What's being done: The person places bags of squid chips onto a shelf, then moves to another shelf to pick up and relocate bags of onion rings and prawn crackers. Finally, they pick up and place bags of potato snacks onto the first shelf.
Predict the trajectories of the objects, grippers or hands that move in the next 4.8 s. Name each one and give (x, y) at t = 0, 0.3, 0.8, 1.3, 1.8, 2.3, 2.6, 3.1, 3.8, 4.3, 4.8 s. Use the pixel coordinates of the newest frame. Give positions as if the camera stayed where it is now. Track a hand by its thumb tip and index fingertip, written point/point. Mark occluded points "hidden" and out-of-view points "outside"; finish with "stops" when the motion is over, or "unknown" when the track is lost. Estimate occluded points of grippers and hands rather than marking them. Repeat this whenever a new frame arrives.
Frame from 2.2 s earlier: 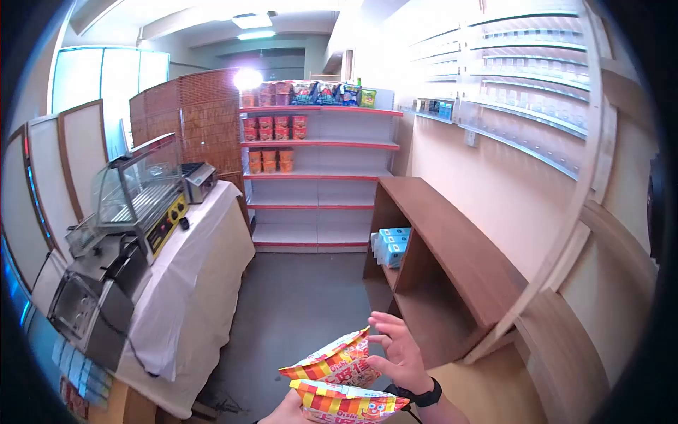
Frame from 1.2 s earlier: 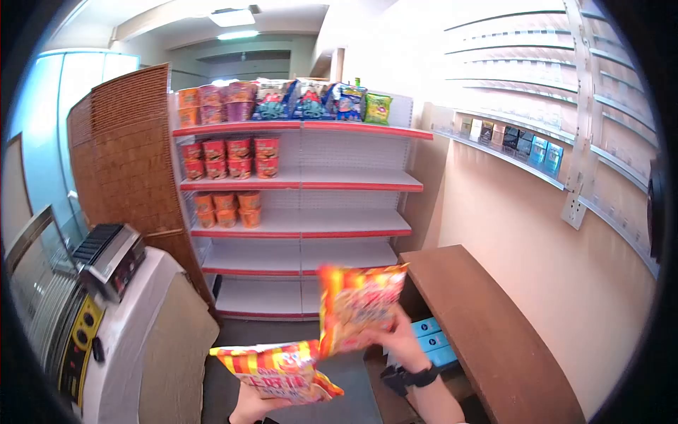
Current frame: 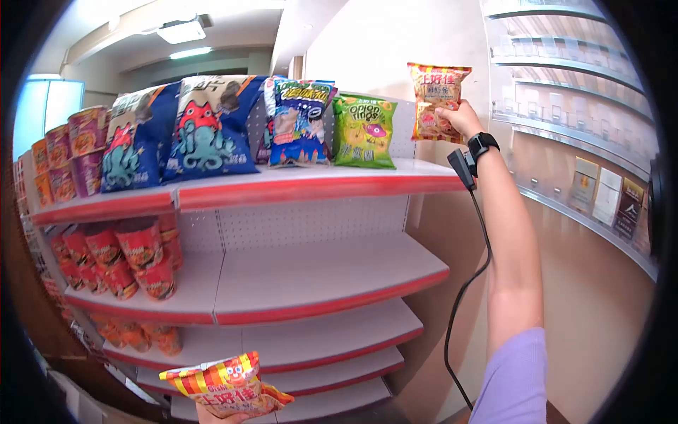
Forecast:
yellow-striped prawn cracker bag: (438, 103) (416, 112) (398, 127) (396, 133) (396, 133) (396, 133) (396, 133) hidden hidden hidden hidden
yellow-striped prawn cracker bag: (226, 389) (214, 346) (212, 325) (232, 323) (242, 282) (415, 81) (427, 102) (406, 133) (408, 132) (408, 132) hidden
left hand: (247, 413)/(223, 384) (235, 368)/(217, 344) (238, 346)/(209, 323) (259, 339)/(227, 316) (276, 300)/(268, 288) (331, 295)/(281, 249) (298, 302)/(258, 267) (268, 312)/(233, 282) (273, 307)/(254, 275) (360, 348)/(368, 313) unknown
right hand: (434, 109)/(444, 105) (420, 117)/(422, 116) (395, 133)/(400, 125) (396, 113)/(403, 106) (325, 229)/(310, 197) (425, 88)/(421, 78) (420, 100)/(424, 98) (405, 135)/(406, 134) (408, 93)/(424, 67) (489, 405)/(494, 394) unknown

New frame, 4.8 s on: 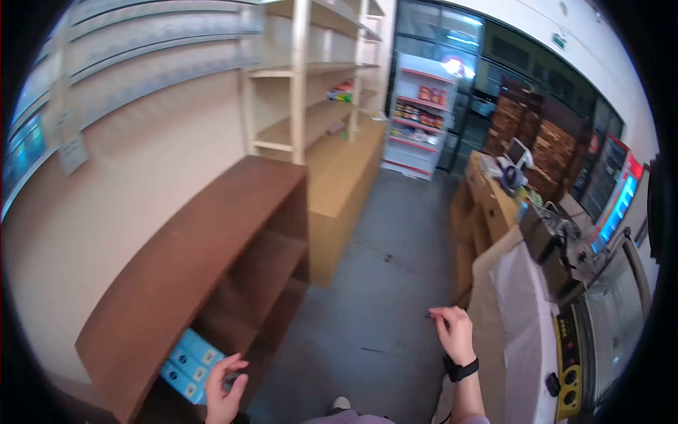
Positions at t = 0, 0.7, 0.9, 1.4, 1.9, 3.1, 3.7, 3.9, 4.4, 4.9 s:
red potato snack bag: (425, 94) (425, 94) (425, 94) (425, 94) (425, 94) (425, 94) (418, 93) (418, 95) (404, 93) (394, 92)
left hand: (246, 381)/(236, 357) (376, 199)/(375, 191) (399, 165)/(399, 160) (432, 142)/(433, 140) (416, 126)/(416, 124) (400, 100)/(399, 99) (400, 91)/(400, 90) (403, 91)/(403, 90) (410, 90)/(403, 88) (401, 89)/(396, 90)
right hand: (441, 317)/(435, 313) (448, 211)/(445, 208) (459, 191)/(457, 189) (476, 162)/(475, 162) (442, 134)/(441, 133) (417, 98)/(416, 98) (418, 88)/(421, 88) (418, 89)/(419, 90) (411, 85)/(408, 86) (416, 86)/(419, 87)

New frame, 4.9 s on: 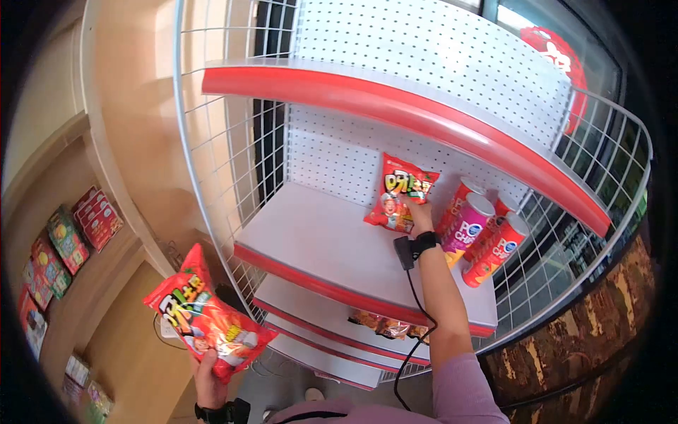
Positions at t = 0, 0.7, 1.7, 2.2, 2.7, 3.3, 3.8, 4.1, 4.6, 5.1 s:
red potato snack bag: (207, 316) outside hidden hidden hidden hidden hidden hidden hidden hidden
red potato snack bag: (402, 195) (339, 288) hidden hidden hidden hidden hidden hidden hidden hidden
left hand: (211, 351)/(200, 328) outside unknown
right hand: (399, 196)/(412, 196) (369, 294)/(351, 283) unknown

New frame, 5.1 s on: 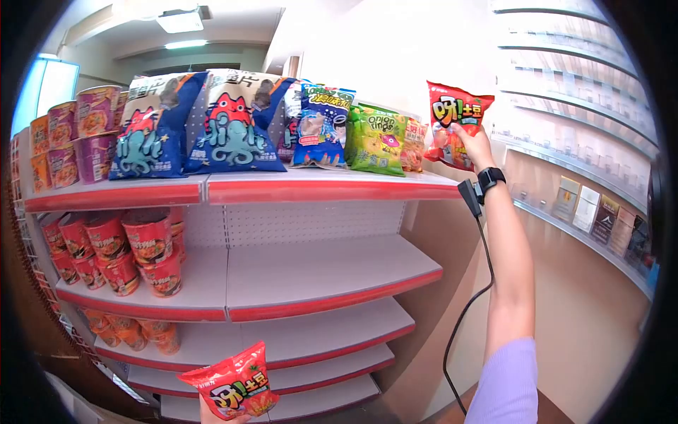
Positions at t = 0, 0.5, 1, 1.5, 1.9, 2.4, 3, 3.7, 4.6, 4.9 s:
red potato snack bag: (233, 386) (267, 354) (284, 335) (277, 322) (281, 321) (302, 324) (294, 324) (293, 314) (297, 287) (361, 202)
red potato snack bag: (456, 126) (444, 132) (452, 135) (438, 136) (441, 140) (447, 143) (441, 141) (436, 139) stops
green onion rings bag: (377, 140) (377, 140) (377, 140) (377, 140) (377, 140) (377, 140) (377, 140) (377, 140) (377, 140) (388, 157)
left hand: (249, 416)/(213, 382) (284, 381)/(249, 352) (300, 361)/(267, 337) (292, 348)/(256, 326) (301, 346)/(260, 325) (319, 349)/(280, 325) (312, 352)/(271, 329) (309, 338)/(271, 317) (324, 313)/(288, 288) (370, 239)/(342, 206)
right hand: (453, 125)/(463, 122) (440, 125)/(446, 127) (441, 130)/(448, 133) (430, 134)/(433, 136) (428, 149)/(429, 149) (432, 150)/(435, 146) (431, 144)/(435, 147) (430, 136)/(435, 140) (429, 105)/(438, 104) (424, 190)/(419, 129)

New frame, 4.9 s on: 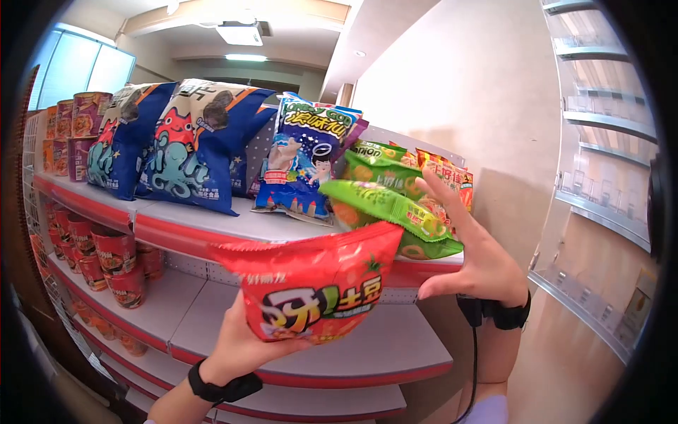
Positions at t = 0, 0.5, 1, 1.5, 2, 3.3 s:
yellow-striped prawn cracker bag: (445, 185) (445, 185) (445, 185) (445, 185) (445, 185) (417, 196)
red potato snack bag: (312, 286) (304, 292) (192, 359) (165, 276) (263, 156) (380, 166)
green onion rings bag: (394, 215) (398, 175) (379, 184) (364, 179) (359, 177) hidden
left hand: (307, 345)/(282, 285) (300, 352)/(269, 292) (206, 401)/(193, 368) (179, 349)/(150, 295) (245, 176)/(251, 164) (375, 178)/(367, 174)
right hand: (415, 295)/(428, 176) (417, 182)/(421, 168) (392, 155)/(391, 163) (375, 153)/(378, 164) (380, 150)/(378, 164) (415, 182)/(418, 185)

